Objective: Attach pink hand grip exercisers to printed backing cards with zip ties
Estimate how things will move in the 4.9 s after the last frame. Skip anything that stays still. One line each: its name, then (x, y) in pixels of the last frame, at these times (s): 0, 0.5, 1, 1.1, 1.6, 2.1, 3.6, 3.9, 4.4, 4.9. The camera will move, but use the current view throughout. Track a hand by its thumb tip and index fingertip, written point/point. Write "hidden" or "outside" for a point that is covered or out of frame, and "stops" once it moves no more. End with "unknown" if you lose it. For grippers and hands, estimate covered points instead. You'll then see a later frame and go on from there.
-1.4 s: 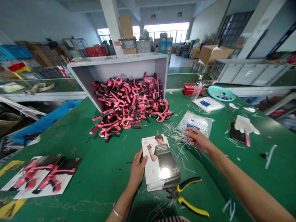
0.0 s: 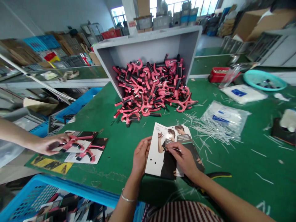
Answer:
printed backing card: (162, 152) (170, 153) (172, 156) (170, 156) (168, 158) (167, 160) (175, 151) (176, 156) (180, 164) (178, 163)
white zip tie: (170, 147) (171, 149) (170, 148) (170, 148) (168, 151) (166, 154) hidden hidden hidden hidden
white zip tie: hidden hidden hidden hidden hidden hidden (214, 137) (213, 132) (189, 140) (185, 149)
left hand: (152, 144)/(154, 140) (160, 159)/(160, 151) (159, 163)/(165, 159) (161, 161)/(165, 161) (163, 164)/(166, 165) (162, 162)/(163, 165) (155, 145)/(154, 141) (156, 145)/(157, 141) (163, 145)/(165, 143) (163, 145)/(166, 143)
right hand: (171, 149)/(168, 148) (170, 149)/(167, 151) (171, 148)/(169, 148) (170, 150)/(168, 149) (169, 151)/(167, 152) (170, 153)/(166, 154) (215, 139)/(214, 139) (215, 132)/(214, 134) (187, 140)/(185, 138) (183, 148)/(178, 145)

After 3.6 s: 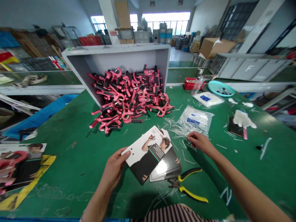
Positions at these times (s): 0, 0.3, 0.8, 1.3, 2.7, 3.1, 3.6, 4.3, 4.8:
printed backing card: (147, 154) (149, 158) (156, 165) (153, 165) (160, 162) (158, 164) (158, 167) (157, 172) (158, 158)
white zip tie: (187, 136) (185, 132) (161, 142) (157, 151) (152, 142) (149, 145) (147, 149) (143, 159) (142, 160)
left hand: (132, 152)/(133, 147) (134, 151)/(135, 147) (140, 150)/(143, 148) (140, 150)/(144, 148) (142, 161)/(144, 162) (140, 160)/(145, 157) (143, 160)/(148, 160) (138, 156)/(142, 153) (142, 156)/(141, 158)
right hand: (188, 138)/(187, 138) (187, 132)/(187, 134) (159, 142)/(158, 141) (156, 151)/(152, 148) (151, 144)/(152, 145) (148, 147)/(148, 148) (148, 150)/(146, 151) (143, 163)/(143, 163) (171, 112)/(166, 109)

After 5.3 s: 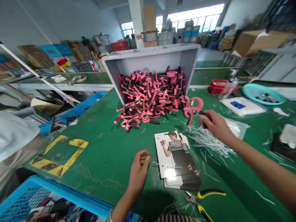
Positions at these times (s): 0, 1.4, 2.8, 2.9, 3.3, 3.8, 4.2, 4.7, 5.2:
pink and black hand gripper: (194, 109) (173, 153) (171, 153) (171, 154) (170, 157) (170, 155) (172, 155) stops
white zip tie: (162, 165) (162, 165) (162, 165) (162, 165) (168, 170) (169, 167) (171, 168) stops
left hand: (151, 157)/(150, 153) (170, 149)/(172, 148) (179, 172)/(179, 172) (178, 175)/(174, 166) (164, 173)/(165, 170) (169, 168)/(172, 167) (171, 170)/(171, 169) (172, 170)/(174, 170) (174, 172)/(172, 173)
right hand: (199, 117)/(198, 117) (174, 149)/(173, 152) (174, 153)/(173, 154) (176, 157)/(174, 158) (176, 173)/(174, 174) (172, 168)/(173, 170) (178, 170)/(179, 171) (178, 168)/(178, 169) (178, 171)/(177, 173)

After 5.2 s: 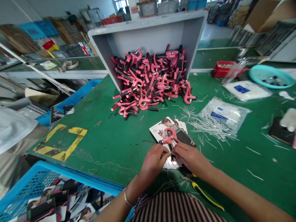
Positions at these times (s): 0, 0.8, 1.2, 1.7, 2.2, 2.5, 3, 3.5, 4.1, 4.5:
yellow and black cutting pliers: (196, 184) (196, 184) (196, 184) (210, 185) (200, 164) (199, 159) (188, 175) (193, 159) (190, 153) (190, 160)
printed backing card: (170, 141) (170, 141) (163, 142) (164, 142) (175, 141) (178, 140) (170, 136) (169, 137) (169, 137) (169, 143)
pink and black hand gripper: (170, 140) (168, 140) (163, 139) (167, 142) (179, 146) (182, 145) (172, 136) (172, 138) (172, 137) (172, 142)
white zip tie: (169, 153) (159, 149) (154, 148) (163, 160) (171, 164) (173, 163) (171, 157) (169, 158) (170, 157) (166, 160)
left hand: (171, 154)/(169, 156) (167, 158)/(165, 150) (152, 147)/(151, 143) (162, 148)/(160, 139) (173, 150)/(171, 138) (175, 149)/(174, 138) (165, 142)/(163, 135) (165, 144)/(158, 131) (165, 143)/(159, 130) (164, 145)/(157, 132)
right hand: (175, 154)/(174, 156) (171, 152)/(170, 155) (197, 176)/(196, 156) (215, 197)/(209, 196) (207, 174)/(197, 171) (203, 168)/(197, 167) (194, 184)/(186, 180) (195, 167)/(192, 166) (191, 160)/(188, 159) (187, 169)/(186, 168)

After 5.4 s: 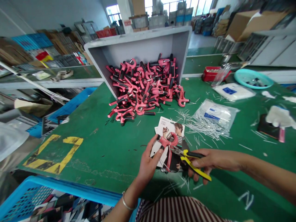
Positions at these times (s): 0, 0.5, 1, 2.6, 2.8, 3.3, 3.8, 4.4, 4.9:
yellow and black cutting pliers: (190, 160) (188, 160) (177, 189) (212, 162) stops
printed backing card: (167, 144) (168, 144) (165, 138) (98, 144) (86, 149) stops
pink and black hand gripper: (169, 144) (169, 145) (163, 136) (97, 143) (84, 149) stops
printed backing card: (184, 148) (184, 148) (184, 148) (184, 148) (184, 148) (174, 142) (176, 144) (173, 146) (155, 147)
white zip tie: hidden hidden hidden hidden hidden (196, 113) (176, 131) (184, 138) (165, 137)
left hand: (161, 150)/(157, 136) (161, 149)/(156, 136) (158, 138)/(156, 132) (98, 147)/(90, 146) (122, 143)/(116, 137) (162, 144)/(159, 135) (172, 136)/(174, 139) (163, 143)/(158, 136) (143, 143)/(145, 140)
right hand: (194, 165)/(188, 167) (193, 166)/(187, 167) (187, 191)/(180, 186) (212, 170)/(209, 157) (203, 142)/(200, 138) (196, 113)/(194, 115) (185, 128)/(179, 128) (182, 138)/(182, 141) (163, 139)/(162, 140)

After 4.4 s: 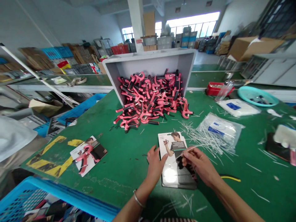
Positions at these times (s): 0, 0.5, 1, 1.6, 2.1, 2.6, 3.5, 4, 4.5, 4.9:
printed backing card: (176, 159) (157, 159) (159, 156) (161, 158) (161, 158) (156, 156) (162, 156) (168, 154) (171, 161) (174, 169)
white zip tie: (187, 151) (168, 149) (166, 151) (164, 152) (163, 153) hidden hidden hidden hidden hidden
white zip tie: hidden hidden hidden hidden hidden hidden hidden hidden (201, 131) (179, 137)
left hand: (165, 155)/(161, 147) (146, 153)/(147, 149) (156, 157)/(156, 156) (149, 167)/(155, 164) (155, 163)/(157, 165) (148, 152)/(152, 152) (154, 153)/(154, 148) (157, 155)/(156, 150) (154, 150)/(155, 147) (160, 152)/(162, 149)
right hand: (185, 152)/(185, 154) (165, 150)/(164, 152) (164, 152)/(162, 153) (165, 152)/(163, 153) (164, 153)/(162, 154) (160, 158)/(158, 156) (182, 148)/(179, 146) (193, 136)/(193, 137) (200, 129)/(200, 133) (177, 139)/(177, 140)

